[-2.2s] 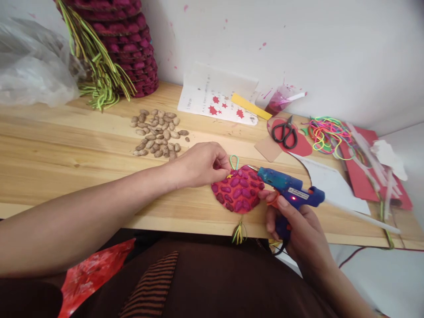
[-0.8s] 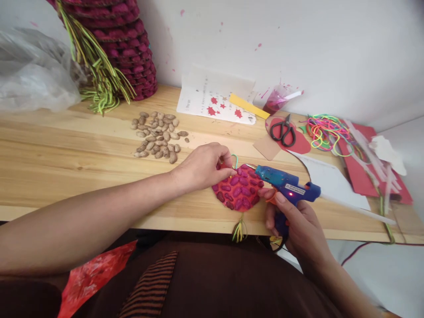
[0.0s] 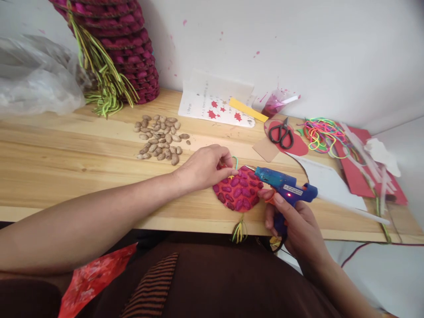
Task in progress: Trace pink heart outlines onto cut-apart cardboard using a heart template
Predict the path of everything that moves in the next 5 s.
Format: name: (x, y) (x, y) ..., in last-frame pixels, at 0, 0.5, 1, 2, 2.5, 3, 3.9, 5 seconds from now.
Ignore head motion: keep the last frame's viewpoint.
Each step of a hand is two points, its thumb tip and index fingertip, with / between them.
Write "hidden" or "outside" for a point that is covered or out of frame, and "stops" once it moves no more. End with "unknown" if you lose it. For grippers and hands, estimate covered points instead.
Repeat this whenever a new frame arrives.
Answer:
blue hot glue gun: (286, 188) (287, 189) (286, 188) (286, 189) (281, 196) (271, 213) (267, 216) (266, 219)
small yellow star: hidden hidden hidden hidden hidden (221, 181) (219, 189) (219, 190)
left hand: (235, 171)/(229, 169) (202, 140)/(205, 143) (207, 147)/(208, 148) (205, 146)/(206, 147) (205, 148)/(205, 147) (219, 178)/(217, 177) (216, 185)/(218, 185) (216, 187)/(218, 187)
right hand: (273, 194)/(262, 196) (273, 196)/(262, 197) (273, 196)/(262, 197) (272, 198)/(263, 200) (266, 206)/(260, 212) (260, 225)/(263, 242) (254, 229)/(263, 252) (254, 234)/(261, 248)

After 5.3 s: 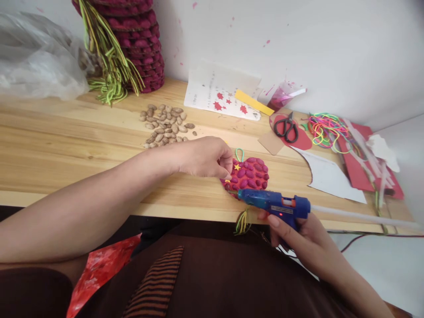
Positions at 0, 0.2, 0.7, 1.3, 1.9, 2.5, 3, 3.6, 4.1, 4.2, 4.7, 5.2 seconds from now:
blue hot glue gun: (278, 206) (292, 196) (297, 191) (296, 196) (296, 198) (313, 192) (304, 193) (304, 191) (300, 204) (300, 204) (293, 206) (290, 205)
small yellow star: hidden hidden hidden hidden hidden hidden hidden hidden (236, 157) (239, 164) (238, 170) (239, 173)
left hand: (226, 177)/(226, 178) (227, 179)/(226, 179) (226, 181)/(228, 184) (226, 180)/(229, 182) (226, 179)/(228, 180) (214, 130)/(216, 132) (226, 140)/(226, 140) (225, 140)/(221, 141) (236, 151)/(230, 153) (240, 159)/(235, 160) (238, 165)/(235, 166) (236, 167)/(234, 168)
right hand: (267, 214)/(267, 224) (284, 203)/(272, 213) (290, 198)/(278, 207) (291, 206)/(278, 215) (290, 211)/(278, 216) (310, 203)/(292, 209) (299, 202)/(283, 210) (300, 202)/(282, 208) (284, 217)/(281, 217) (284, 216)/(280, 216) (279, 216)/(274, 208) (279, 215)/(272, 206)

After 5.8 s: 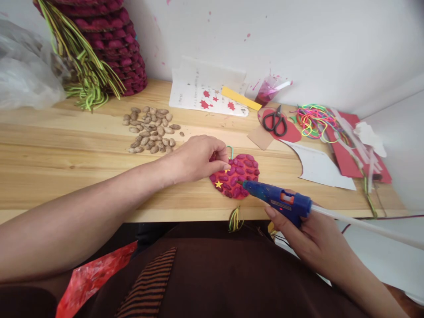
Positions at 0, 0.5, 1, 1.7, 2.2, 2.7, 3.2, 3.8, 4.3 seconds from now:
blue hot glue gun: (280, 200) (280, 199) (281, 199) (279, 199) (289, 191) (297, 168) (299, 171) stops
small yellow star: (227, 171) (227, 171) (226, 172) (226, 172) (227, 171) (235, 182) (238, 182) (237, 182) (235, 180)
left hand: (223, 165)/(222, 166) (224, 165)/(222, 166) (224, 165)/(222, 167) (222, 166)/(221, 167) (223, 165)/(222, 166) (233, 175)/(229, 177) (237, 177)/(231, 178) (236, 175)/(231, 176) (219, 178)/(236, 179)

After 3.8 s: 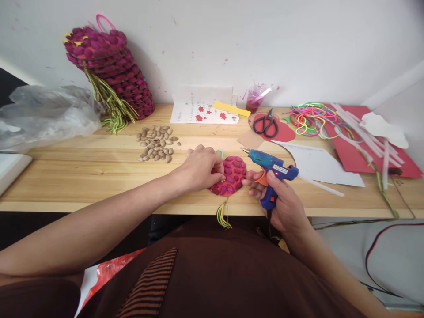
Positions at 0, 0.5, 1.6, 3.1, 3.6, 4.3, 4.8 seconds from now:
magenta shell-covered heart ornament with tassel: (227, 176) (225, 175) (222, 175) (61, 8) (86, 31) stops
left hand: (222, 175)/(219, 175) (204, 177)/(220, 177) (196, 187)/(188, 170) (19, 5)/outside (46, 25)/(38, 17) (201, 153)/(204, 151) (201, 152)/(204, 153)
right hand: (269, 171)/(257, 177) (268, 172)/(257, 177) (264, 165)/(255, 166) unknown

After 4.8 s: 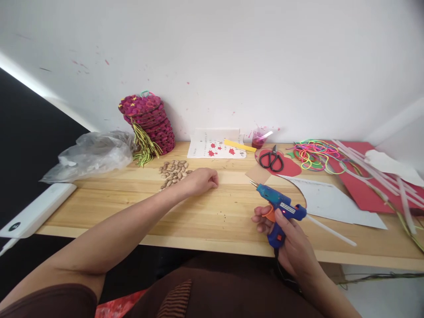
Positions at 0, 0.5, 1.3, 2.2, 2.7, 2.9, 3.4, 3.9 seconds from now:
blue hot glue gun: (282, 206) (281, 205) (280, 203) (288, 203) (325, 203) (331, 201) (362, 190) (330, 202)
left hand: (213, 185)/(216, 186) (205, 150)/(204, 151) (202, 143)/(200, 148) (231, 174)/(232, 174) (222, 174)/(225, 171) stops
right hand: (275, 210)/(264, 211) (273, 208)/(264, 211) (275, 207)/(264, 211) (282, 226)/(277, 218) (309, 221)/(304, 205) (314, 220)/(312, 203) (340, 215)/(344, 201) (361, 219)/(341, 191)

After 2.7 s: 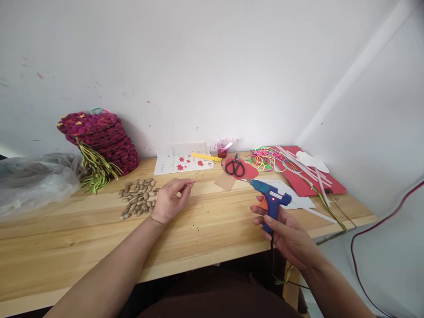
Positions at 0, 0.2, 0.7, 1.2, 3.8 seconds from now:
blue hot glue gun: (273, 196) (276, 193) (293, 181) (280, 195) (275, 192)
left hand: (190, 186)/(193, 183) (189, 185)/(192, 182) (189, 184)/(191, 182) (190, 185)/(191, 182) (198, 235)/(194, 231)
right hand: (264, 214)/(260, 201) (267, 211)/(266, 198) (284, 203)/(286, 191) (299, 203)/(285, 184) unknown

